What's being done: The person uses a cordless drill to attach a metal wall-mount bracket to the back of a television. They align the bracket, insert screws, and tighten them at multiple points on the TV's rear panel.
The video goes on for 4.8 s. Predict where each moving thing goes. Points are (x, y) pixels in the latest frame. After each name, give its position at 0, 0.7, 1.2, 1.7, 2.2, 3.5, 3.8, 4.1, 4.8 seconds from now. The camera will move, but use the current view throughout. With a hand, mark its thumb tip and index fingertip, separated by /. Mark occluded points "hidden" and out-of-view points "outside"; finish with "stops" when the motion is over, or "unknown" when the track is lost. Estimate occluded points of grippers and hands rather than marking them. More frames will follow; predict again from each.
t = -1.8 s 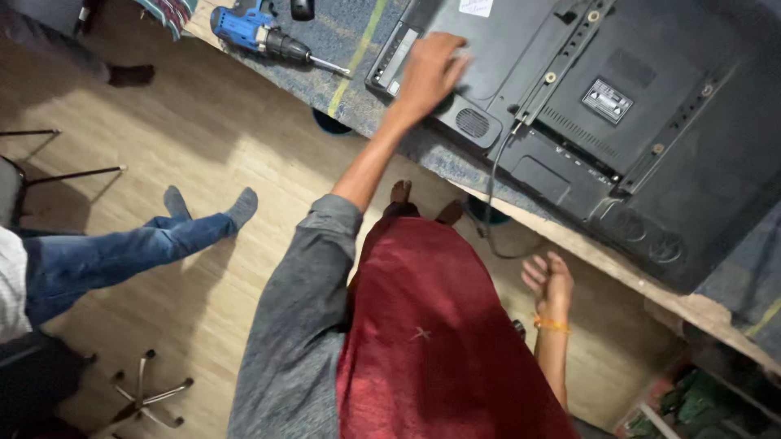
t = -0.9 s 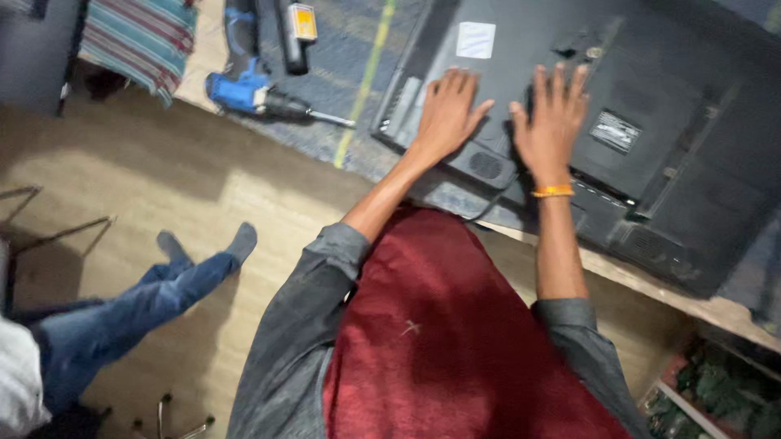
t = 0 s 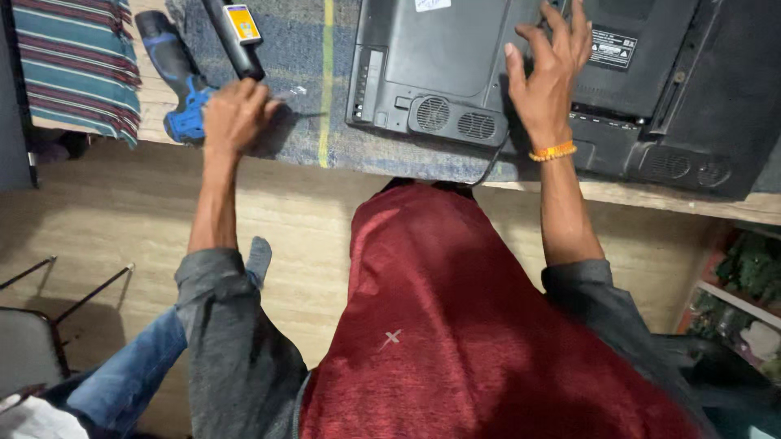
blue and black cordless drill: (195, 110) (373, 284) (612, 139) (616, 122) (612, 56) (452, 114) (440, 113) (391, 107) (395, 85)
left hand: (279, 104)/(262, 100) (316, 64)/(355, 79) (500, 132)/(511, 128) (508, 121)/(517, 127) (483, 132)/(491, 139) (409, 119)/(418, 105) (412, 118)/(421, 106) (412, 116)/(421, 113) (362, 98)/(385, 98)
right hand: (514, 53)/(521, 36) (440, 159)/(426, 122) (583, 170)/(614, 138) (594, 161)/(621, 132) (608, 117)/(624, 52) (491, 148)/(486, 90) (492, 143)/(469, 77) (485, 118)/(443, 61) (492, 109)/(470, 37)

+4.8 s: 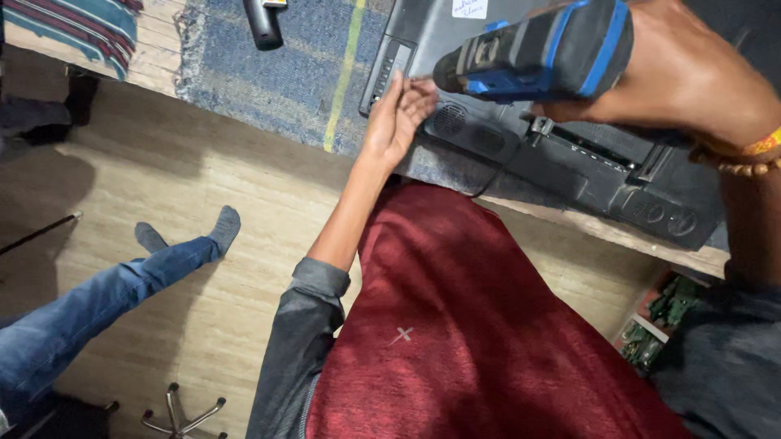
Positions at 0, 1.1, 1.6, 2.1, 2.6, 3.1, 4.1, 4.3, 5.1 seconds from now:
blue and black cordless drill: (537, 55) (443, 9) (441, 14) (441, 85) (424, 98) (400, 96) (570, 70) (598, 88) (720, 210)
left hand: (395, 81)/(417, 86) (398, 101)/(410, 91) (384, 93)/(399, 87) (345, 105)/(357, 103) (368, 127)/(372, 119) (368, 126)/(377, 118) (404, 52)/(403, 45) (409, 59)/(410, 46) (403, 49)/(404, 45)
right hand: (546, 119)/(544, 41) (463, 42)/(492, 30) (458, 45)/(486, 22) (467, 129)/(467, 79) (450, 136)/(441, 89) (438, 132)/(412, 82) (551, 121)/(579, 79) (578, 137)/(605, 92) (660, 230)/(712, 207)

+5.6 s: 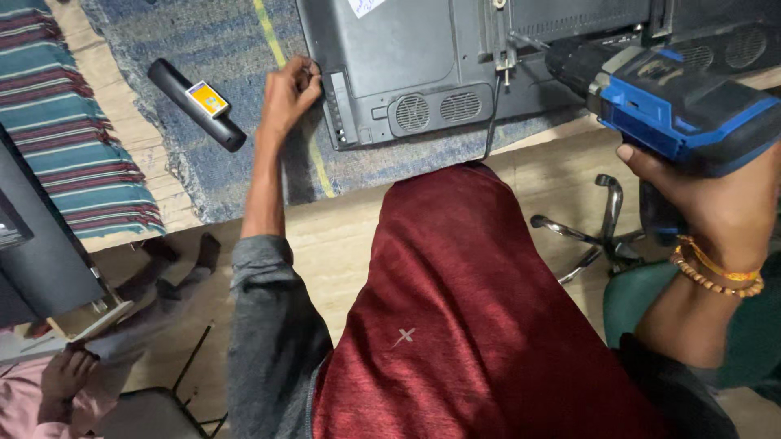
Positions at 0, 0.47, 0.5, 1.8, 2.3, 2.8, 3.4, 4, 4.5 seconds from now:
blue and black cordless drill: (674, 107) (652, 109) (652, 109) (647, 133) (707, 141) (677, 168) (673, 145) (518, 107) (521, 121)
black TV power cord: (493, 124) (493, 124) (493, 124) (493, 124) (493, 124) (493, 124) (441, 104) (452, 117) (457, 118)
left hand: (317, 78)/(314, 72) (326, 80)/(325, 70) (326, 81)/(325, 71) (294, 68)/(292, 66) (256, 83)/(247, 68) (373, 112)/(368, 113) (457, 114)/(460, 128) (454, 138)/(455, 145) (468, 142)/(462, 147)
right hand: (618, 154)/(656, 116) (605, 157)/(639, 113) (603, 158)/(638, 116) (602, 176)/(631, 133) (655, 185)/(700, 147) (641, 207)/(681, 172) (645, 188)/(675, 124) (533, 140)/(509, 84) (576, 140)/(507, 83)

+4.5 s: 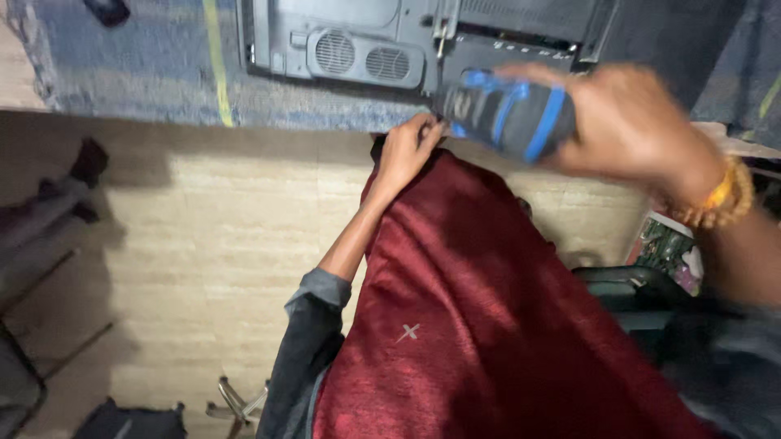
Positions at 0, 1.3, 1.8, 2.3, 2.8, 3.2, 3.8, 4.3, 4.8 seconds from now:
blue and black cordless drill: (506, 115) (652, 144) (644, 87) (672, 100) (690, 114) (652, 87) (773, 162) outside outside
black TV power cord: (437, 95) (464, 114) stops
left hand: (440, 125)/(432, 128) (531, 104)/(526, 88) (543, 132)/(556, 129) (524, 120)/(532, 130) (535, 120)/(544, 129) (543, 125)/(552, 132) (542, 99)/(556, 113) (519, 73)/(518, 73) (521, 69)/(522, 68)
right hand: (553, 149)/(505, 69) (624, 184)/(665, 122) (652, 147)/(651, 66) (672, 150)/(686, 68) (668, 164)/(692, 90) (656, 137)/(662, 57) (722, 204)/(759, 112) (750, 122)/outside (698, 8)/outside

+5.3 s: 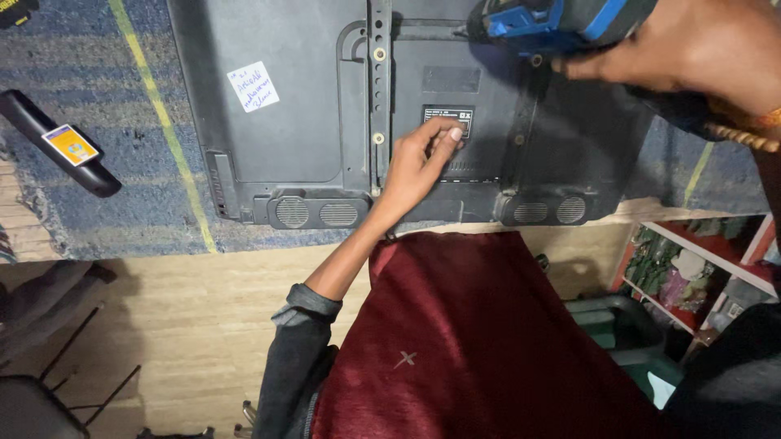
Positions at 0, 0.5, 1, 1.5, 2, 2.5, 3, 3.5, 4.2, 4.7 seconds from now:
blue and black cordless drill: (555, 22) (610, 6) (628, 63) (616, 54) (608, 40) outside outside outside outside outside
left hand: (456, 134)/(459, 130) (432, 116)/(434, 111) (400, 68)/(367, 43) (413, 63)/(380, 67) (407, 72)/(383, 76) (399, 83)/(384, 82) (392, 83)/(380, 79) (397, 74)/(373, 63) (357, 8)/outside unknown
right hand: (583, 78)/(584, 59) (599, 75)/outside (594, 105)/(632, 19) (583, 100)/(615, 18) (599, 73)/(582, 29) (481, 17)/outside (487, 11)/outside (485, 7)/outside (470, 2)/outside outside

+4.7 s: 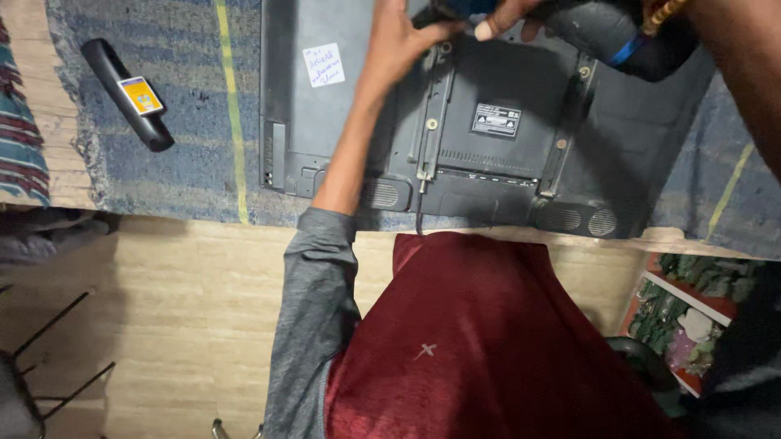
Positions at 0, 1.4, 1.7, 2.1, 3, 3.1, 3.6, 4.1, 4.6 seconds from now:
blue and black cordless drill: (537, 17) (532, 17) (542, 13) (534, 13) (724, 124) (746, 131) (702, 144) (675, 126) (676, 124)
right hand: (516, 54)/(521, 32) (508, 53)/(519, 39) (509, 50)/(521, 38) (509, 39)/(519, 33) (653, 178)/(688, 109) (668, 176)/(701, 134) (653, 182)/(674, 157) (626, 171)/(662, 98) (627, 174)/(663, 94)

